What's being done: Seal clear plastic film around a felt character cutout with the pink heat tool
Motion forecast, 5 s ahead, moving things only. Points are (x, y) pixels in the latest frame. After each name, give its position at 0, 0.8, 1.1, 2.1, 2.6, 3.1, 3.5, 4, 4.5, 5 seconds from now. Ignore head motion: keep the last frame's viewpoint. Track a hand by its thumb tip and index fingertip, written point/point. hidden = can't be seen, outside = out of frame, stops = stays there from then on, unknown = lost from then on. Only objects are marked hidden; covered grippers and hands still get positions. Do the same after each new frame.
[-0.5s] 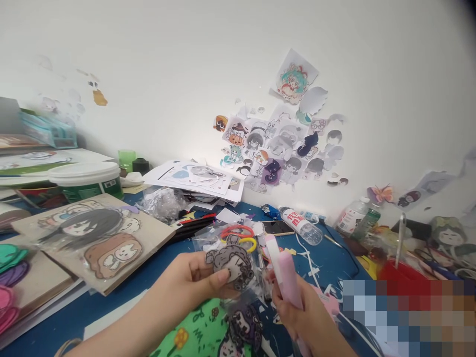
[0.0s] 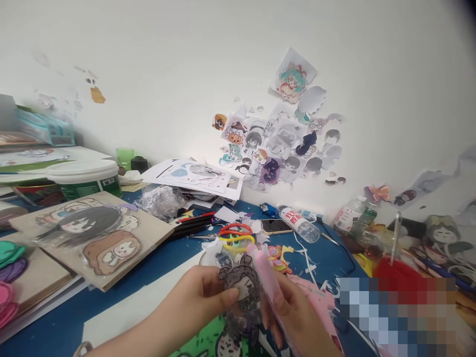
pink heat sealing iron: (277, 295) (274, 296) (275, 300) (271, 294) (283, 289) (274, 299) (272, 288) (291, 283) (271, 288) (271, 286)
gray felt character in clear film: (241, 289) (245, 299) (239, 298) (243, 299) (243, 297) (244, 303) (245, 300) (244, 296) (244, 301) (244, 301)
left hand: (251, 292)/(248, 302) (247, 287)/(250, 284) (246, 283)/(246, 286) (250, 284)/(247, 291) (246, 281)/(247, 284) (250, 287)/(257, 291) (249, 284)/(251, 290) (244, 277)/(243, 280) (249, 286)/(255, 287) (248, 285)/(254, 286)
right hand: (271, 292)/(255, 294) (264, 283)/(260, 302) (272, 282)/(254, 304) (259, 286)/(263, 300) (283, 270)/(260, 297) (267, 282)/(250, 301) (263, 282)/(269, 299) (289, 263)/(266, 277) (264, 285)/(270, 305) (262, 286)/(268, 302)

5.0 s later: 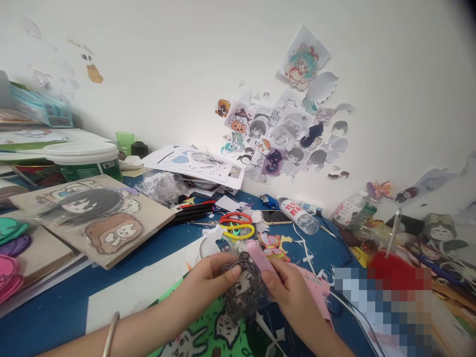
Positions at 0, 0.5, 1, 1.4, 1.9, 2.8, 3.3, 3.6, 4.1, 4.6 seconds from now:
pink heat sealing iron: (270, 272) (270, 271) (275, 283) (272, 275) (274, 279) (273, 280) (272, 281) (272, 288) (268, 287) (265, 294)
gray felt character in clear film: (243, 284) (244, 284) (243, 285) (241, 279) (244, 284) (241, 279) (231, 283) (227, 292) (226, 285) (219, 295)
left hand: (249, 269)/(253, 271) (249, 271)/(255, 271) (248, 269)/(251, 274) (243, 261)/(244, 261) (246, 269)/(249, 272) (244, 261)/(243, 259) (239, 273)/(237, 286) (236, 282)/(225, 300) (235, 276)/(229, 287) (233, 281)/(215, 292)
right hand: (261, 271)/(266, 286) (261, 271)/(266, 284) (266, 267)/(263, 287) (265, 290)/(255, 283) (267, 268)/(270, 291) unknown

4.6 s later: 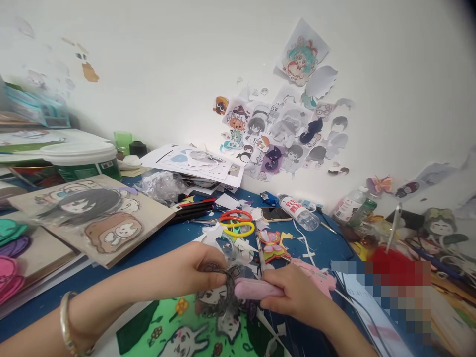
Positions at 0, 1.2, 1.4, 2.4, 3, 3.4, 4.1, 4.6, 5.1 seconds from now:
pink heat sealing iron: (265, 291) (268, 276) (268, 275) (271, 263) (282, 263) (268, 271) (272, 272) (265, 274) (281, 265)
gray felt character in clear film: (219, 292) (222, 249) (223, 248) (238, 261) (238, 269) (243, 285) (242, 285) (237, 299) (244, 263)
left hand: (232, 278)/(215, 289) (232, 240)/(230, 248) (232, 238)/(232, 246) (239, 251)/(237, 255) (238, 255)/(237, 258) (245, 275)/(245, 282) (247, 273)/(245, 285) (241, 300)/(236, 307) (247, 269)/(236, 272)
right hand: (259, 301)/(278, 297) (256, 284)/(276, 287) (259, 280)/(279, 286) (259, 262)/(266, 274) (281, 257)/(267, 264) (259, 270)/(266, 284) (270, 267)/(266, 285) (260, 280)/(265, 288) (276, 253)/(270, 270)

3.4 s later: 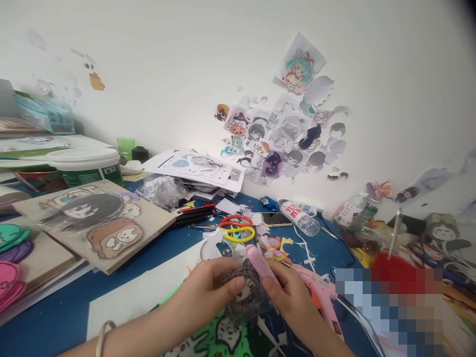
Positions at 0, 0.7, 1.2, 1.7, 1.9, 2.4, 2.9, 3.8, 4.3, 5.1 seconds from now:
pink heat sealing iron: (269, 277) (273, 278) (266, 280) (282, 271) (292, 267) (275, 273) (266, 283) (264, 283) (289, 273) (290, 269)
gray felt character in clear film: (244, 292) (243, 291) (237, 306) (245, 269) (241, 271) (243, 286) (236, 305) (235, 304) (255, 253) (242, 261)
left hand: (246, 281)/(245, 288) (247, 278)/(246, 292) (242, 307)/(236, 314) (248, 275)/(237, 278) (243, 278)/(229, 278) (240, 269)/(230, 291) (243, 282)/(229, 304) (241, 279)/(230, 293) (234, 248)/(246, 254) (239, 269)/(236, 260)
right hand: (260, 276)/(266, 290) (270, 272)/(267, 292) (261, 286)/(265, 295) (276, 259)/(271, 276) (290, 251)/(275, 266) (270, 274)/(276, 292) (261, 290)/(275, 301) (257, 287)/(273, 301) (281, 251)/(277, 261) (291, 253)/(273, 259)

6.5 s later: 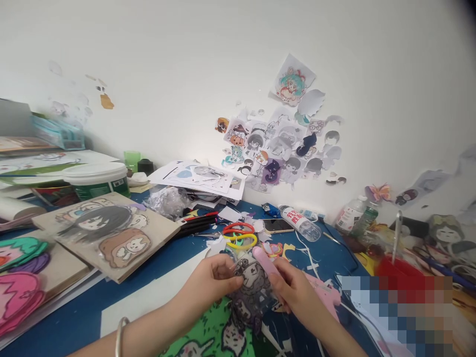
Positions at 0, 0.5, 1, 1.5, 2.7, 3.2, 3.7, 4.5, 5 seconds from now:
pink heat sealing iron: (273, 273) (280, 274) (296, 269) (288, 277) (287, 283) (285, 282) (295, 274) (277, 288) (276, 292)
gray felt character in clear film: (251, 277) (257, 278) (236, 247) (251, 273) (245, 268) (247, 270) (252, 278) (254, 293) (247, 287)
left hand: (251, 277)/(233, 279) (252, 279)/(248, 276) (234, 253)/(222, 254) (248, 270)/(250, 278) (241, 258)/(246, 259) (242, 264)/(234, 263) (243, 262)/(227, 264) (261, 311)/(261, 296) (259, 302)/(254, 287)
right hand: (267, 273)/(271, 284) (272, 266)/(271, 278) (291, 247)/(285, 266) (286, 257)/(267, 267) (292, 257)/(259, 261) (285, 258)/(266, 272) (298, 253)/(275, 256) (272, 268)/(261, 274) (266, 273)/(258, 275)

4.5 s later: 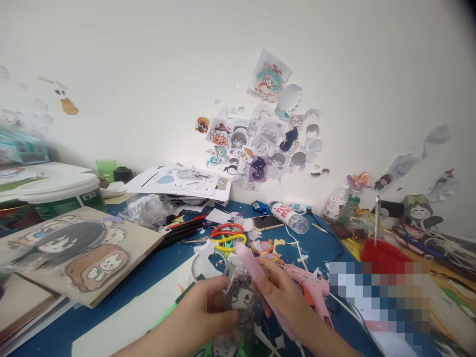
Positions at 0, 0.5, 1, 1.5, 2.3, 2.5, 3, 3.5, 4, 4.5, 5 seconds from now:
pink heat sealing iron: (264, 289) (263, 293) (259, 284) (242, 301) (246, 310) (246, 304) (249, 295) (244, 292) (269, 271) (258, 286) (258, 281)
gray felt character in clear film: (241, 297) (234, 292) (228, 282) (238, 275) (241, 277) (241, 275) (239, 271) (238, 271) (234, 277) (233, 299) (233, 296)
left hand: (248, 315)/(249, 299) (246, 306)/(241, 291) (231, 294)/(231, 260) (229, 305)/(235, 296) (226, 320)/(241, 317) (224, 310)/(239, 305) (221, 300)/(236, 296) (222, 297)/(229, 285) (223, 285)/(225, 245) (239, 304)/(240, 309) (241, 293)/(239, 297)
right hand: (257, 270)/(249, 276) (251, 275)/(246, 277) (254, 291)/(254, 277) (248, 305)/(246, 285) (257, 307)/(249, 316) (263, 308)/(255, 318) (268, 281)/(260, 275) (251, 297)/(249, 272) (267, 282)/(262, 264) (257, 289)/(249, 299) (253, 290)/(250, 287)

